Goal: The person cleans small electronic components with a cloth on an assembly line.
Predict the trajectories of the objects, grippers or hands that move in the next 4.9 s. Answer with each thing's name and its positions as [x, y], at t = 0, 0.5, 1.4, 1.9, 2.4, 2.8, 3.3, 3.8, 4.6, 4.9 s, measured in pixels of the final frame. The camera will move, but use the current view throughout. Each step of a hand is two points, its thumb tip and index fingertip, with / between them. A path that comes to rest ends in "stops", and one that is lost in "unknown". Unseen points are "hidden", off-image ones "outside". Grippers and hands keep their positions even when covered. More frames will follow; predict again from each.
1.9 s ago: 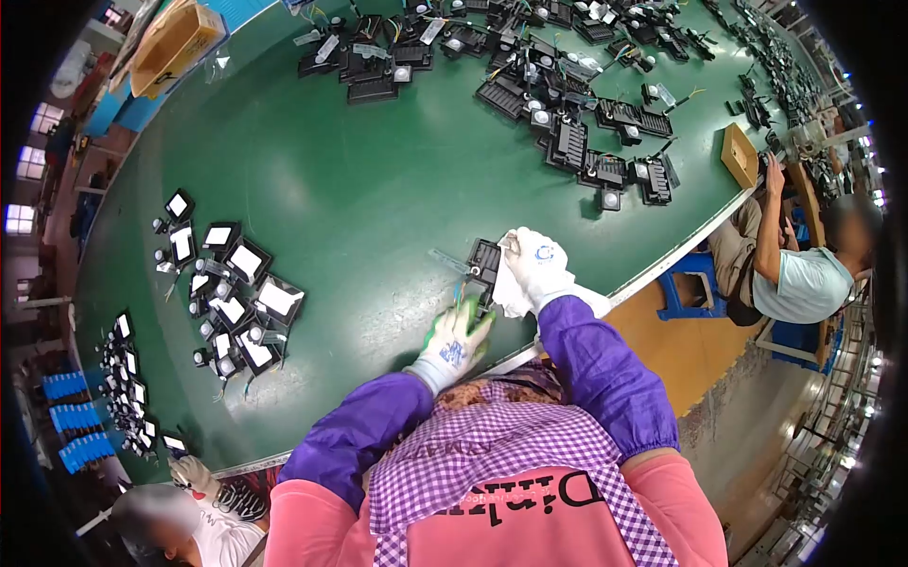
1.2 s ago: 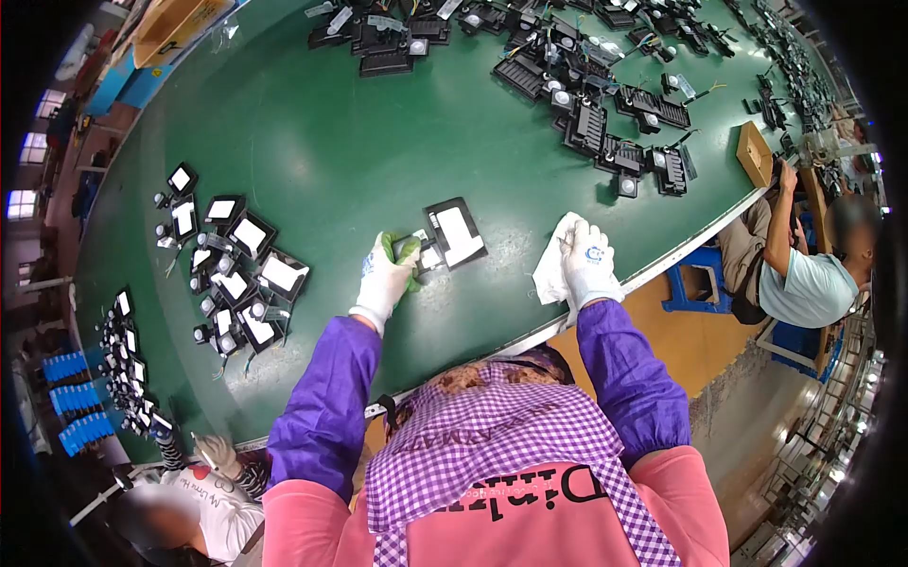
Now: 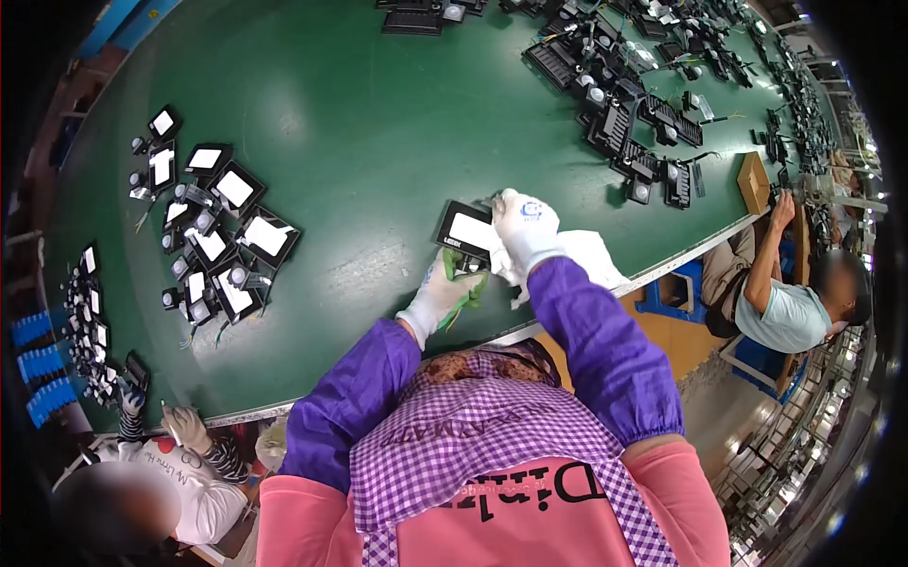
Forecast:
white cleaning cloth: [565, 258] [538, 238] [530, 212] [558, 235] [551, 242] [551, 245] [538, 263] [570, 254] [556, 245] [553, 243]
black sensor floodlight: [470, 234] [462, 224] [464, 246] [481, 237] [469, 239] [458, 255] [473, 242] [478, 231] [497, 238] [490, 244]
left hand: [482, 279]/[469, 254] [475, 272]/[452, 224] [470, 277]/[451, 232] [479, 277]/[452, 223] [474, 281]/[451, 229] [471, 287]/[452, 225] [478, 282]/[446, 234] [502, 276]/[466, 228] [517, 287]/[509, 255] [507, 278]/[457, 233]
right hand: [496, 209]/[504, 211] [446, 231]/[450, 226] [448, 215]/[455, 209] [482, 274]/[486, 263] [461, 224]/[464, 216] [453, 228]/[456, 218] [518, 210]/[538, 203] [487, 222]/[497, 208] [472, 228]/[479, 212] [473, 218]/[475, 201]

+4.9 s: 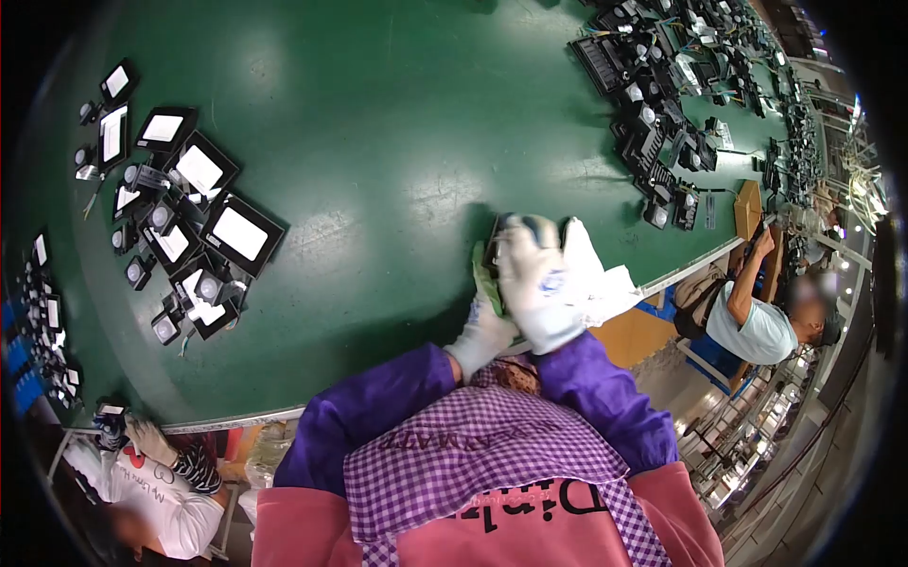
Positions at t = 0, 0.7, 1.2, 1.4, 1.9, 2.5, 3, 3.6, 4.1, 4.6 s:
white cleaning cloth: [590, 279] [558, 265] [571, 258] [520, 222] [548, 247] [569, 270] stops
black sensor floodlight: [499, 248] [515, 249] [494, 259] [499, 238] [247, 164] hidden hidden [244, 161] stops
black sensor floodlight: hidden hidden hidden hidden outside outside outside [416, 128] [490, 227] [492, 221]
black sensor floodlight: outside outside outside outside outside outside outside [519, 118] [555, 181] [555, 181]
black sensor floodlight: hidden hidden hidden hidden outside outside outside [493, 22] [500, 62] [500, 62]
black sensor floodlight: hidden hidden hidden hidden hidden outside outside [565, 155] [593, 182] [593, 182]
black sensor floodlight: hidden hidden hidden hidden hidden outside outside [559, 13] [560, 47] [560, 47]
left hand: [522, 296]/[478, 246] [517, 305]/[479, 237] [523, 308]/[480, 242] [515, 299]/[468, 227] [231, 210]/[215, 184] outside outside [491, 79]/[476, 45] [498, 245]/[475, 174] [531, 276]/[552, 232]
right hand: [512, 243]/[515, 221] [580, 236]/[582, 233] [485, 232]/[491, 223] [519, 162]/[525, 167] [585, 205]/[592, 184] outside outside [587, 31]/[588, 26] [707, 216]/[704, 206] [578, 274]/[598, 251]

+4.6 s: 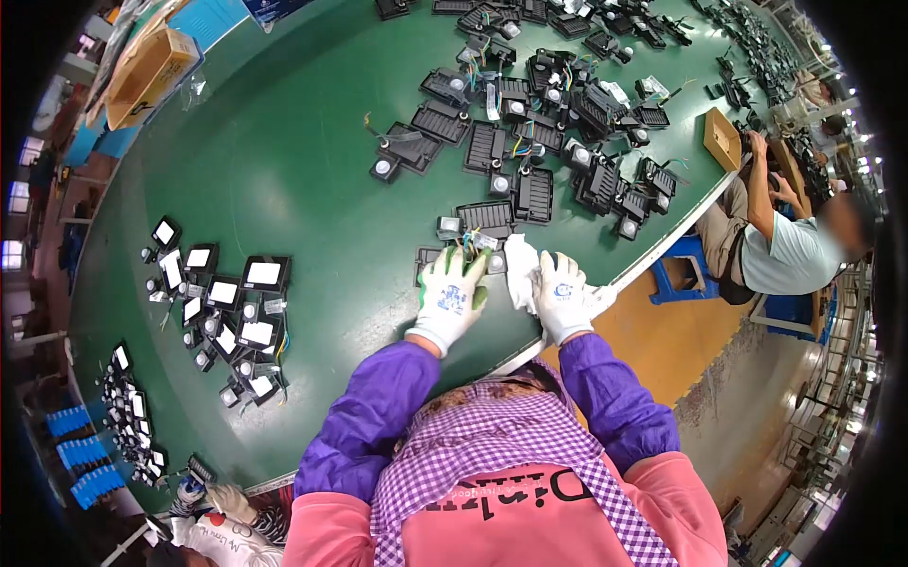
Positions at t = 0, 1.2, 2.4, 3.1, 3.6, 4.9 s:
white cleaning cloth: [531, 278] [506, 254] [504, 299] [504, 299] [477, 289] [438, 313]
black sensor floodlight: [445, 265] [412, 279] [400, 315] [412, 308] stops
left hand: [482, 295]/[479, 253] [403, 326]/[373, 293] [404, 358]/[394, 337] [424, 349]/[416, 336] [423, 352]/[416, 339] [414, 347]/[381, 319]
right hand: [537, 280]/[546, 252] [510, 241]/[510, 225] [548, 256]/[532, 262] [517, 292]/[524, 284] [459, 328]/[454, 312] [412, 296]/[421, 285]

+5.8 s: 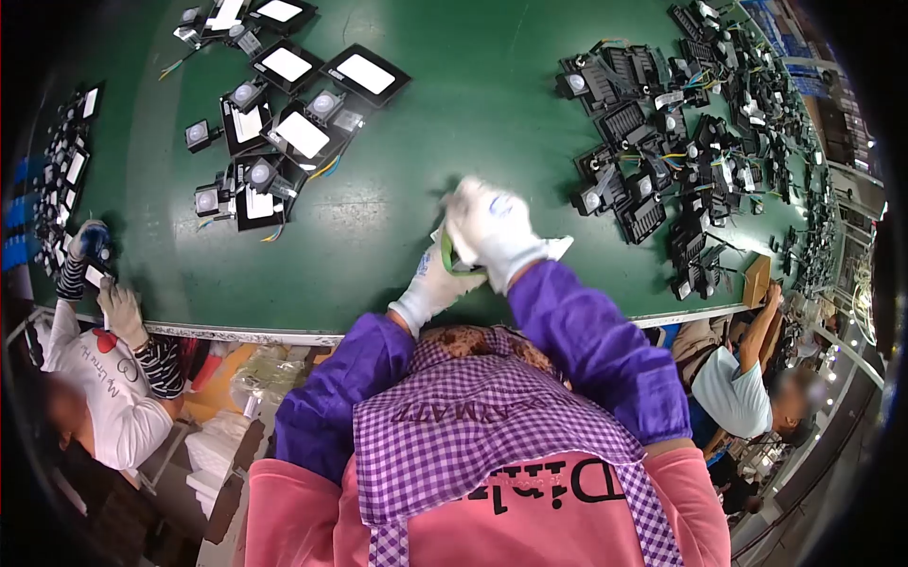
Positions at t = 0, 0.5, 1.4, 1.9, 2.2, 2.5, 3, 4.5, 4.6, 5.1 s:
white cleaning cloth: [499, 241] [548, 244] [546, 280] [528, 260] [558, 279] [547, 243] [533, 292] [599, 247] [612, 260] [607, 290]
black sensor floodlight: [468, 244] [476, 238] [490, 228] [494, 231] [494, 226] [468, 233] [453, 114] [358, 83] stops
black sensor floodlight: [603, 176] [603, 176] [603, 176] [603, 176] [603, 176] [603, 176] [603, 176] [572, 183] [584, 202] [543, 219]
left hand: [482, 275]/[464, 220] [485, 275]/[463, 213] [474, 261]/[468, 203] [477, 268]/[471, 208] [484, 272]/[477, 207] [476, 274]/[459, 215] [435, 142]/[420, 119] [559, 249]/[567, 234] [585, 282]/[594, 252] [535, 233]/[493, 185]
right hand: [453, 201]/[469, 201] [467, 218]/[480, 203] [517, 230]/[523, 227] [508, 212]/[515, 205] [485, 255]/[491, 241] [461, 211]/[464, 195] [523, 263]/[530, 253] [613, 197]/[614, 195] [635, 211]/[634, 203] [631, 251]/[630, 244]

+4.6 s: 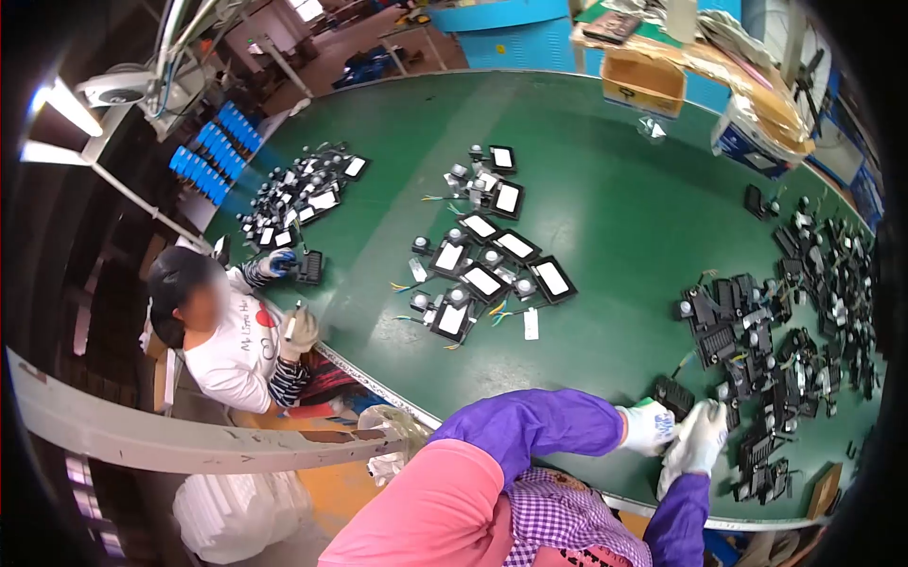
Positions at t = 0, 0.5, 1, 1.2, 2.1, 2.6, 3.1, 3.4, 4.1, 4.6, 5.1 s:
white cleaning cloth: [684, 447] [673, 469] [663, 469] [662, 471] [655, 434] [664, 448] [645, 486] [666, 475] [656, 485] [656, 462] [656, 464]
black sensor floodlight: [672, 397] [641, 409] [643, 427] [642, 430] [637, 435] [628, 430] [647, 436] [642, 429] [647, 436] [622, 353] [595, 248]
left hand: [656, 451]/[669, 430] [631, 409]/[614, 372] [625, 447]/[633, 423] [624, 452]/[631, 414] [628, 451]/[642, 412] [627, 453]/[642, 410] [624, 452]/[641, 414] [625, 454]/[644, 412] [631, 454]/[644, 411] [611, 372]/[612, 331] [681, 343]/[688, 323]
right hand: [708, 406]/[711, 402] [699, 439]/[700, 435] [672, 448]/[675, 446] [667, 440]/[669, 442] [669, 404]/[666, 408] [643, 405]/[646, 404] [632, 462]/[638, 460] [637, 440]/[640, 437] [661, 454]/[664, 454] [676, 429]/[676, 433] [675, 436]/[675, 441]

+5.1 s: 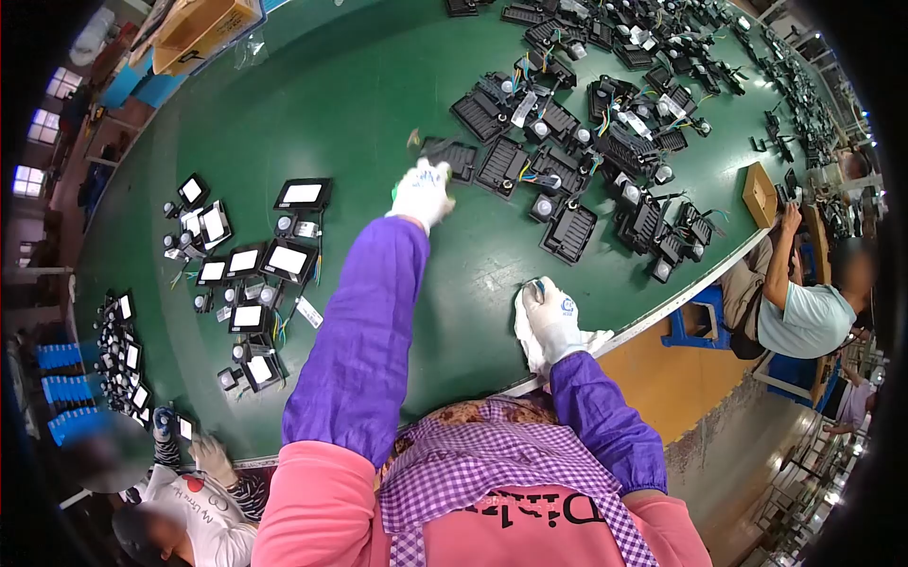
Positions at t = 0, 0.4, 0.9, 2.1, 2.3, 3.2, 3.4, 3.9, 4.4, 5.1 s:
white cleaning cloth: [533, 329] [510, 324] [481, 323] [536, 336] [534, 332] [525, 364] [528, 345] [528, 341] [499, 338] [502, 299]
black sensor floodlight: [448, 159] [457, 281] [445, 285] [454, 295] [462, 304] [489, 310] [487, 310] [485, 307] [470, 307] [479, 317]
left hand: [452, 202]/[445, 176] [463, 332]/[449, 305] [463, 354]/[451, 324] [427, 292]/[402, 286] [439, 321]/[417, 304] [492, 350]/[483, 333] [491, 348]/[484, 333] [488, 351]/[474, 305] [492, 349]/[473, 300] [491, 349]/[474, 309]
right hand: [528, 290]/[535, 291] [500, 275]/[503, 276] [450, 295]/[460, 282] [534, 286]/[540, 287] [529, 285]/[538, 285] [506, 325]/[516, 326] [512, 305]/[518, 308] [507, 300]/[516, 296] [456, 298]/[464, 295] [448, 282]/[461, 277]

